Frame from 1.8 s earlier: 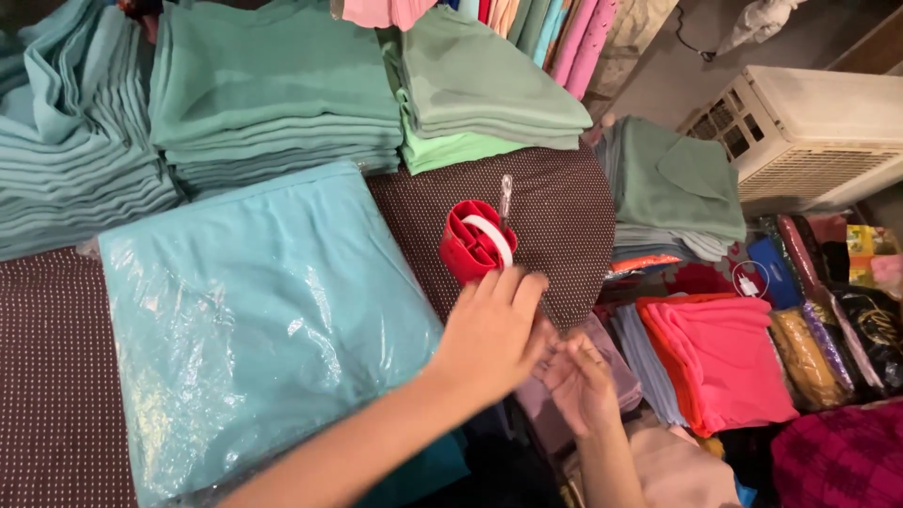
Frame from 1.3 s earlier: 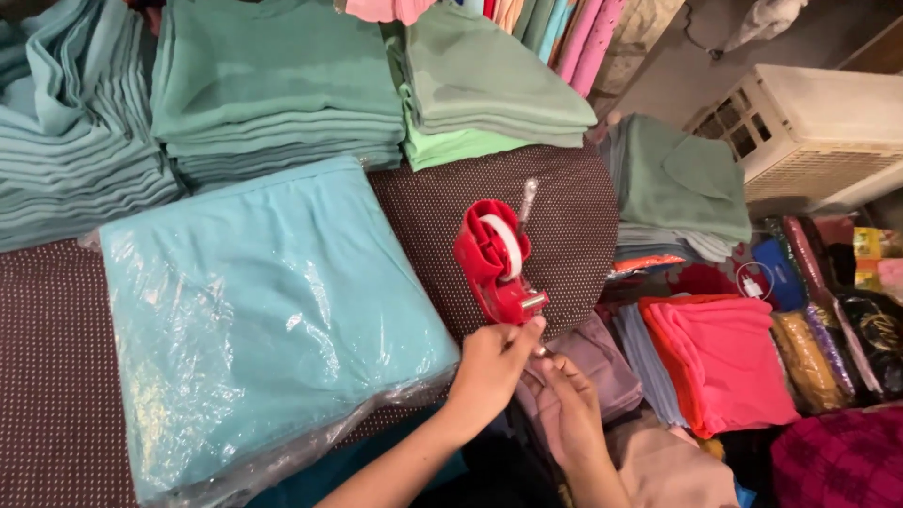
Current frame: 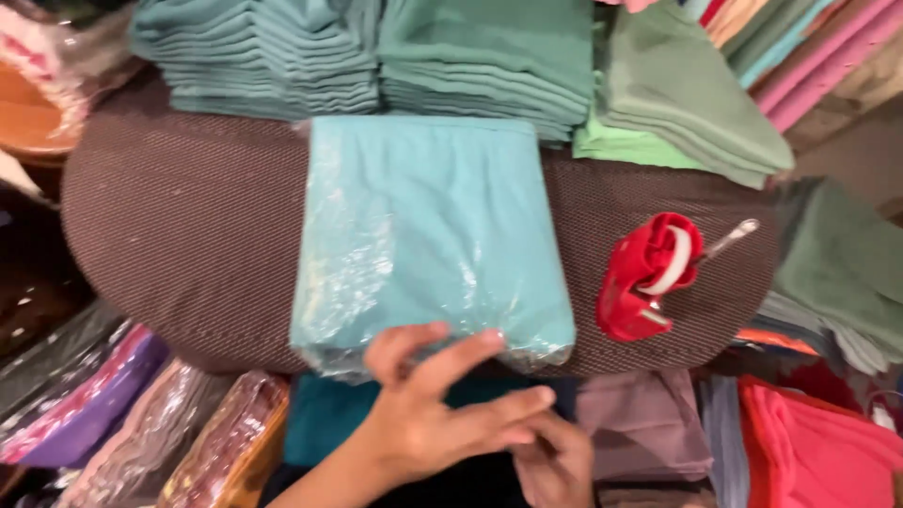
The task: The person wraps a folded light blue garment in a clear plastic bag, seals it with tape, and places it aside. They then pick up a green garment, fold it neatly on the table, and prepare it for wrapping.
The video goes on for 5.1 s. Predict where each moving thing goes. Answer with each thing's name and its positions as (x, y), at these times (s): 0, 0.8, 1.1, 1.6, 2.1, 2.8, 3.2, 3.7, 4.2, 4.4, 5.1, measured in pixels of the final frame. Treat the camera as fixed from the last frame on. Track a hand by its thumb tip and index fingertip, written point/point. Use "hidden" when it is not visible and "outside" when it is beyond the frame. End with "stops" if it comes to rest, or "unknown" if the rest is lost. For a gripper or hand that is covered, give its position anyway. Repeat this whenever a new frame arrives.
light blue garment in clear plastic bag: (427, 240) (424, 241) (409, 248) (412, 244) (413, 243) (422, 237) stops
left hand: (527, 433)/(542, 394) (408, 301)/(397, 250) (370, 358)/(369, 324) (393, 355)/(381, 334) (388, 356)/(385, 340) (395, 364)/(379, 340) (392, 350)/(380, 341) (372, 349)/(379, 353) (420, 377)/(389, 359) (421, 361)/(408, 335) (352, 367)/(328, 330)
right hand: (517, 433)/(503, 433) (415, 382)/(399, 375) (419, 387)/(407, 378) (425, 391)/(417, 367) (414, 380)/(452, 390) (427, 385)/(417, 373) (422, 382)/(413, 388) (414, 379)/(413, 392) (419, 364)/(439, 395) (463, 382)/(476, 392) (504, 374)/(539, 302)

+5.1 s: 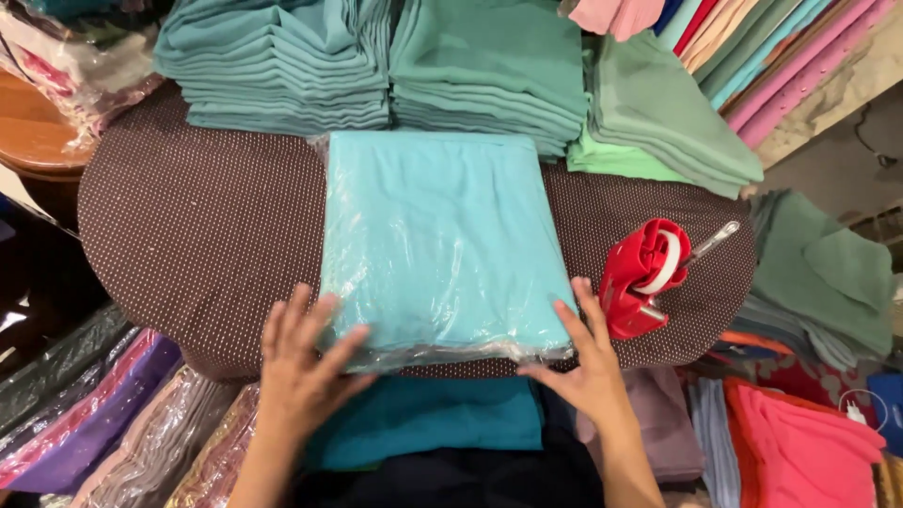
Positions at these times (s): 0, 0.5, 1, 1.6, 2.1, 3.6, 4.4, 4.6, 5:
light blue garment in clear plastic bag: (442, 247) (492, 251) (432, 223) (433, 246) stops
left hand: (380, 367)/(364, 328) (344, 282)/(319, 200) (326, 95)/(322, 137) (434, 187)/(420, 146) (435, 193)/(418, 152) (472, 279)/(474, 240) (464, 361)/(459, 289) (463, 356)/(456, 292) (454, 348)/(444, 307)
right hand: (521, 371)/(555, 299) (670, 270)/(686, 229) (529, 92)/(532, 116) (446, 181)/(446, 146) (441, 187)/(443, 151) (634, 339)/(625, 333) (742, 343)/(748, 355) (776, 343)/(806, 372) (869, 363)/(867, 340)

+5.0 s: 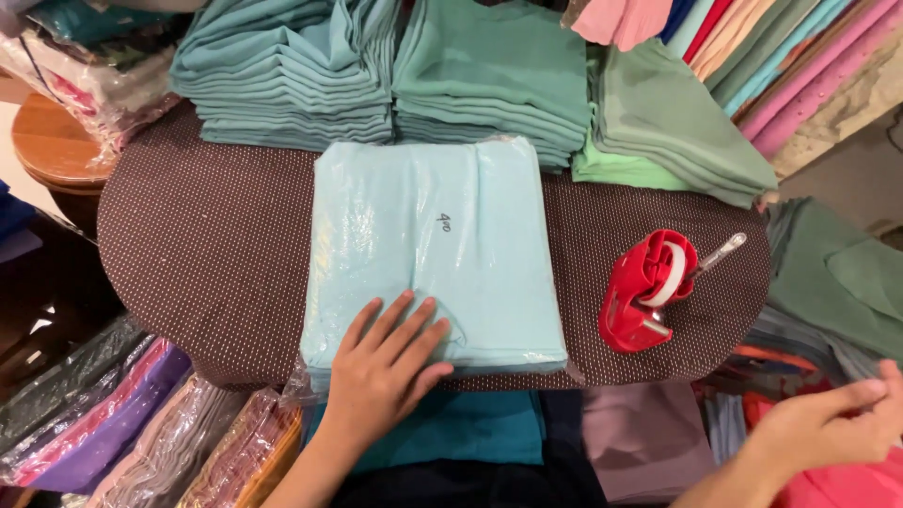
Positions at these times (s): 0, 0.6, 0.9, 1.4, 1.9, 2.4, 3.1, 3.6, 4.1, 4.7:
light blue garment in clear plastic bag: (432, 260) (438, 260) (436, 258) (438, 262) (457, 322) (457, 322) (510, 283) (507, 264) (496, 281) (469, 324)
left hand: (454, 365)/(445, 324) (436, 156)/(413, 133) (429, 168)/(412, 147) (395, 184)/(365, 158) (370, 277)/(316, 244) (348, 304)/(332, 312) (203, 494)/(157, 475) outside (300, 403)/(293, 357) (344, 444)/(333, 398)
right hand: (891, 389)/(889, 363) (447, 194)/(450, 150) (443, 193)/(446, 155) (454, 204)/(458, 164) (506, 284)/(554, 230) (543, 296)/(558, 291) (572, 242)/(593, 240) (575, 226)/(583, 231) (562, 239)/(576, 240) (553, 304)/(567, 289)

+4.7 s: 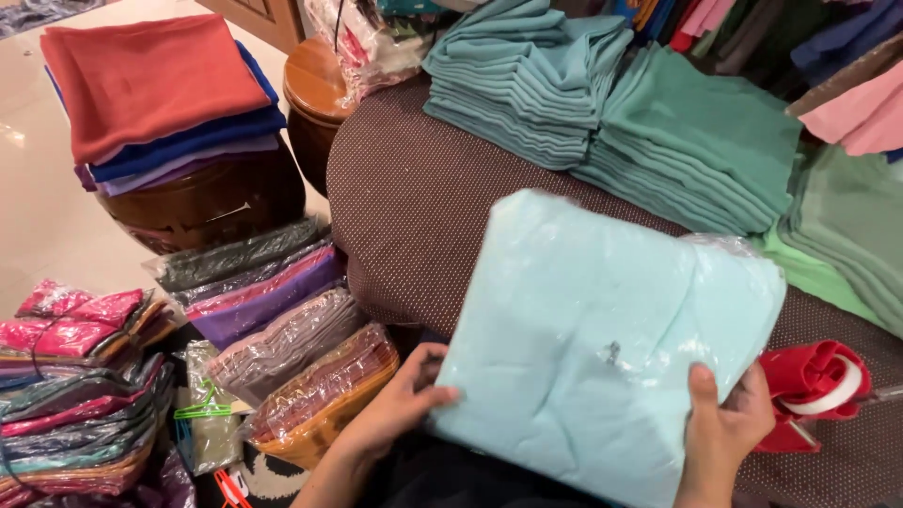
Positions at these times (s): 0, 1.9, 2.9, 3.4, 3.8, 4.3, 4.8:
light blue garment in clear plastic bag: (607, 346) hidden (188, 467) (175, 466) (173, 473) (234, 412) hidden
right hand: (697, 362)/(712, 355) (550, 367)/(550, 324) (585, 364)/(587, 344) (582, 363)/(585, 344) (585, 366)/(585, 350) (607, 363)/(615, 347) (765, 411)/(848, 432)

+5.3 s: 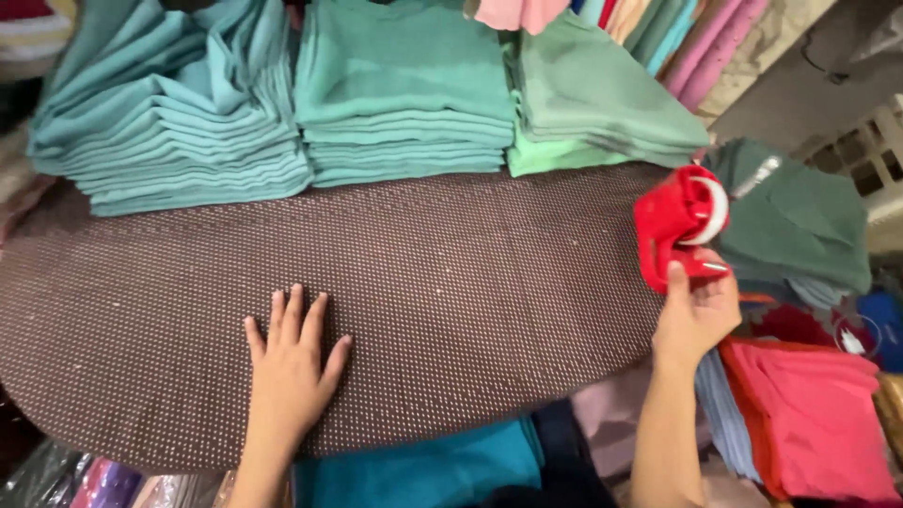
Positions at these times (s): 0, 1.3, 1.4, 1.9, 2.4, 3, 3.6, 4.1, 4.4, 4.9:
left hand: (348, 342)/(321, 294) (359, 347)/(328, 286) (348, 301)/(338, 268) (326, 134)/(327, 107) (329, 141)/(331, 120) (351, 160)/(334, 125) (330, 142)/(332, 126) (328, 140)/(332, 120) (322, 135)/(328, 117) (322, 127)/(325, 122)
right hand: (676, 264)/(703, 254) (658, 243)/(668, 235) (637, 232)/(647, 226) (489, 119)/(482, 88) (484, 140)/(480, 124) (478, 156)/(484, 126) (478, 141)/(480, 129) (488, 133)/(479, 124) (486, 134)/(479, 120) (491, 125)/(485, 114)

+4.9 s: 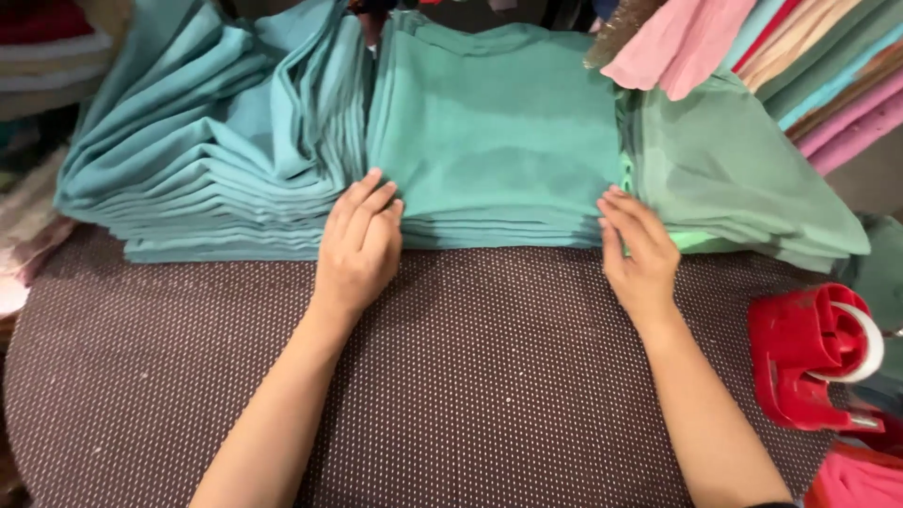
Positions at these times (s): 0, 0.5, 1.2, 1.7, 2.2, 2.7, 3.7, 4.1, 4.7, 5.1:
green folded garment: (499, 124) (496, 188) (498, 372) (497, 408) (504, 427) (502, 408) (506, 409) (504, 397) stops
left hand: (398, 208)/(402, 201) (386, 285)/(396, 279) outside/(398, 481) outside (395, 409)/(398, 379) (411, 343)/(403, 315) (395, 343)/(401, 321) (401, 301)/(408, 271) (483, 388)/(479, 315) (427, 290)/(438, 260)
right hand: (602, 216)/(598, 203) (636, 266)/(622, 264) (640, 471)/(622, 456) outside (606, 352)/(603, 322) (591, 329)/(586, 313) (631, 323)/(619, 318) (587, 286)/(585, 268) (511, 362)/(494, 315) (586, 274)/(579, 251)

